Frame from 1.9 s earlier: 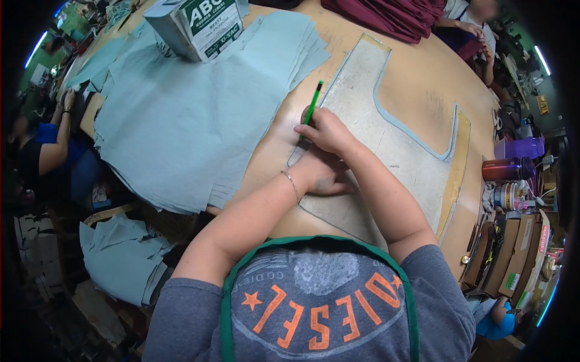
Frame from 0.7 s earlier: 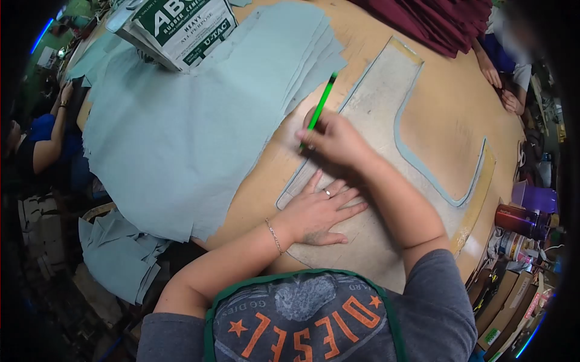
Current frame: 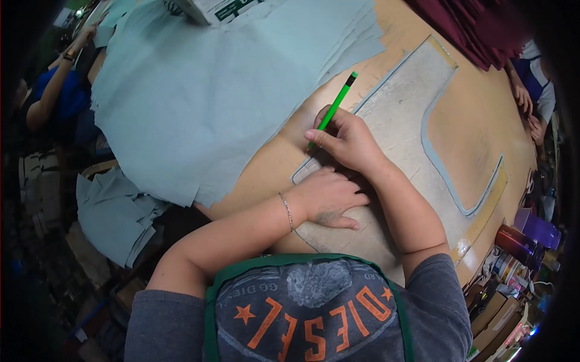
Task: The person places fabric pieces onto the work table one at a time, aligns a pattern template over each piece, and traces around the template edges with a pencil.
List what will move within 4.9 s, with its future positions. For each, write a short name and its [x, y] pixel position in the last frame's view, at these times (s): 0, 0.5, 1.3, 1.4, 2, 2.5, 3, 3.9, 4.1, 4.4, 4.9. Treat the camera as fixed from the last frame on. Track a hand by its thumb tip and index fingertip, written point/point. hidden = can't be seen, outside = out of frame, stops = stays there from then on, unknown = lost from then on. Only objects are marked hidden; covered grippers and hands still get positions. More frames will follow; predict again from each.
green pencil: [333, 110] [313, 131] [438, 37] [448, 30] [464, 39] [459, 39] [468, 47] [473, 90] [472, 84] [450, 161] [449, 146]
left hand: [356, 227]/[358, 203] [355, 225]/[362, 194] [360, 225]/[382, 194] [360, 225]/[382, 194] [435, 85]/[437, 69] [442, 84]/[443, 65] [442, 86]/[442, 67] [443, 82]/[444, 64] [441, 83]/[444, 66] [436, 79]/[440, 68] [407, 181]/[415, 126]
right hand: [308, 135]/[317, 130] [293, 163]/[307, 151] [414, 44]/[418, 45] [429, 31]/[433, 34] [446, 29]/[448, 34] [446, 34]/[452, 38] [454, 43]/[458, 47] [453, 81]/[458, 85] [453, 78]/[458, 83] [430, 140]/[432, 144] [436, 139]/[441, 142]

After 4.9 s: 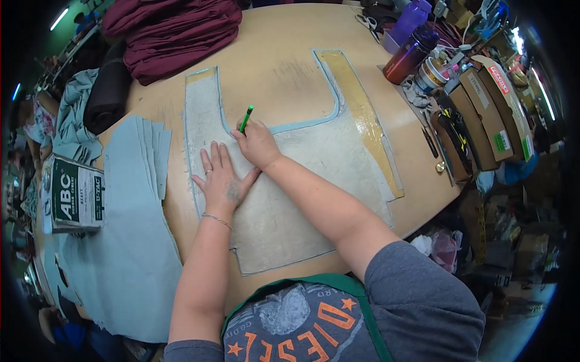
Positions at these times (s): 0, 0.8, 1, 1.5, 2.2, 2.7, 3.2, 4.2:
green pencil: [246, 120] [336, 54] [323, 31] [233, 75] [218, 59] [260, 122] [346, 70] [341, 36]
right hand: [233, 132]/[240, 126] [327, 66]/[328, 68] [313, 42]/[316, 44] [217, 89]/[223, 90] [211, 72]/[216, 69] [253, 136]/[257, 128] [336, 83]/[338, 82] [329, 42]/[331, 44]

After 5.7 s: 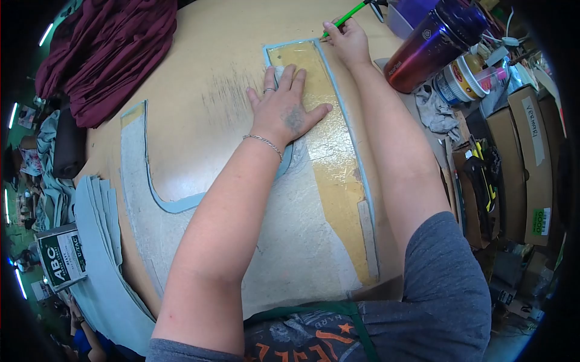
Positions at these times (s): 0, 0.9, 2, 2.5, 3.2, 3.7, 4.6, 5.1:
green pencil: [344, 19] [382, 123] [378, 109] [399, 181] [409, 324] [374, 238] [349, 275] [362, 267]
U-shaped pattern template: [263, 235] [263, 235] [263, 235] [263, 235] [263, 235] [242, 233] [228, 235] [223, 247]
left hand: [329, 111]/[300, 71] [332, 125]/[299, 71] unknown
right hand: [323, 23]/[329, 25] [354, 133]/[362, 132] [357, 127]/[365, 124] [375, 190]/[382, 184] [389, 329]/[393, 324] [373, 254]/[381, 247] [351, 292]/[369, 258] [351, 294]/[366, 266]

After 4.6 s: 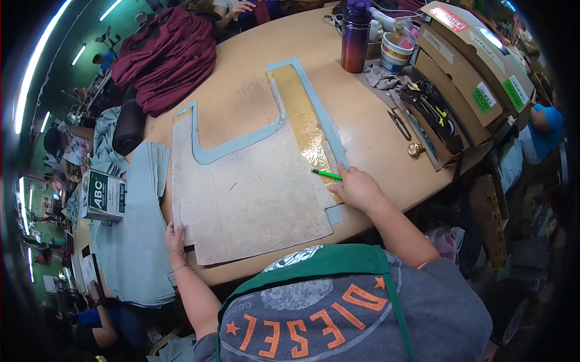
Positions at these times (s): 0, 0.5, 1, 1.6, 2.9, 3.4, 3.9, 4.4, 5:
green pencil: [329, 176] [334, 161] [324, 175] [333, 165] [334, 163] [334, 164] [333, 167] [320, 55] [307, 61]
U-shaped pattern template: [249, 186] [244, 190] [243, 201] [255, 183] [256, 181] [266, 168] stops
left hand: [180, 224]/[177, 217] [182, 228]/[172, 220] [176, 241]/[165, 234] [188, 219]/[179, 215] [190, 220]/[180, 213] [192, 210]/[175, 198] [303, 102]/[293, 80] [302, 92]/[294, 66] [303, 96]/[293, 68]
right hand: [333, 189]/[343, 164] [331, 185]/[339, 165] [332, 195]/[336, 171] [341, 177]/[346, 155] [340, 175]/[345, 153] [340, 175]/[346, 154] [341, 177]/[346, 153] [311, 60]/[310, 64] [297, 62]/[301, 62]

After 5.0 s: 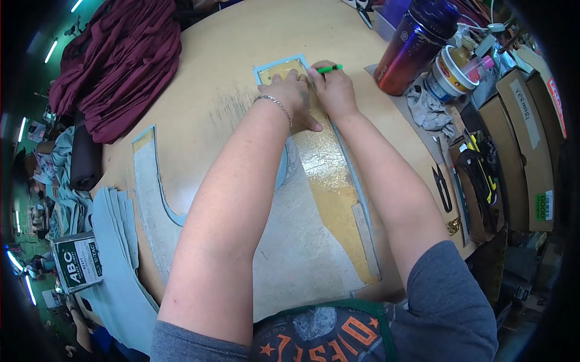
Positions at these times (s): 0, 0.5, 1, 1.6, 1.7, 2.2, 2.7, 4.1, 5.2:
green pencil: [326, 70] [389, 250] [386, 156] [325, 85] [325, 104] [335, 89] [331, 88] [372, 255] [351, 264]
U-shaped pattern template: [272, 235] [272, 235] [272, 235] [272, 235] [272, 235] [272, 235] [272, 235] [244, 241] [228, 243]
light blue fabric piece: [282, 172] [282, 172] [282, 172] [282, 172] [282, 172] [282, 172] [282, 172] [282, 172] [333, 228]
left hand: [317, 134]/[300, 76] [315, 131]/[299, 78] [315, 133]/[299, 77] [313, 132]/[300, 82] [311, 130]/[300, 81] [314, 131]/[299, 80] [314, 132]/[301, 82] [153, 285]/[155, 284] [165, 291]/[150, 282]
right hand: [310, 71]/[314, 71] [371, 234]/[375, 228] [364, 148]/[363, 143] [313, 80]/[315, 75] [317, 99]/[319, 93] [323, 85]/[325, 78] [318, 87]/[320, 81] [376, 271]/[365, 255] [352, 280]/[364, 265]

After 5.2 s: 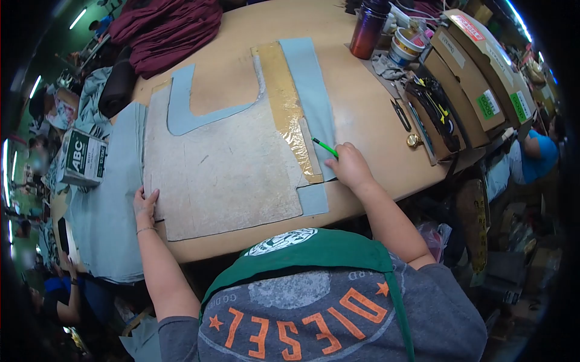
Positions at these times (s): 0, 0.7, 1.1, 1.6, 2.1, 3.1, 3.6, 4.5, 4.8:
green pencil: [327, 148] hidden hidden [356, 157] [346, 141] [363, 133] [367, 127] [364, 132] [360, 134]
light blue fabric piece: [313, 113] [445, 87] outside [234, 171] [233, 171] [136, 196] [135, 356] [134, 345] [134, 345]
light blue fabric piece: [109, 208] [109, 208] [109, 208] [109, 208] [109, 208] [109, 208] [109, 208] [117, 216] [117, 198]
left hand: [158, 191]/[146, 187] [334, 220]/[334, 200] [217, 74]/[237, 68] [188, 235]/[182, 228] [159, 219]/[168, 216] [71, 234]/[71, 221] outside [130, 209]/[121, 216] [121, 208]/[122, 211]
right hand: [329, 163]/[339, 153] [513, 102]/[510, 91] unknown

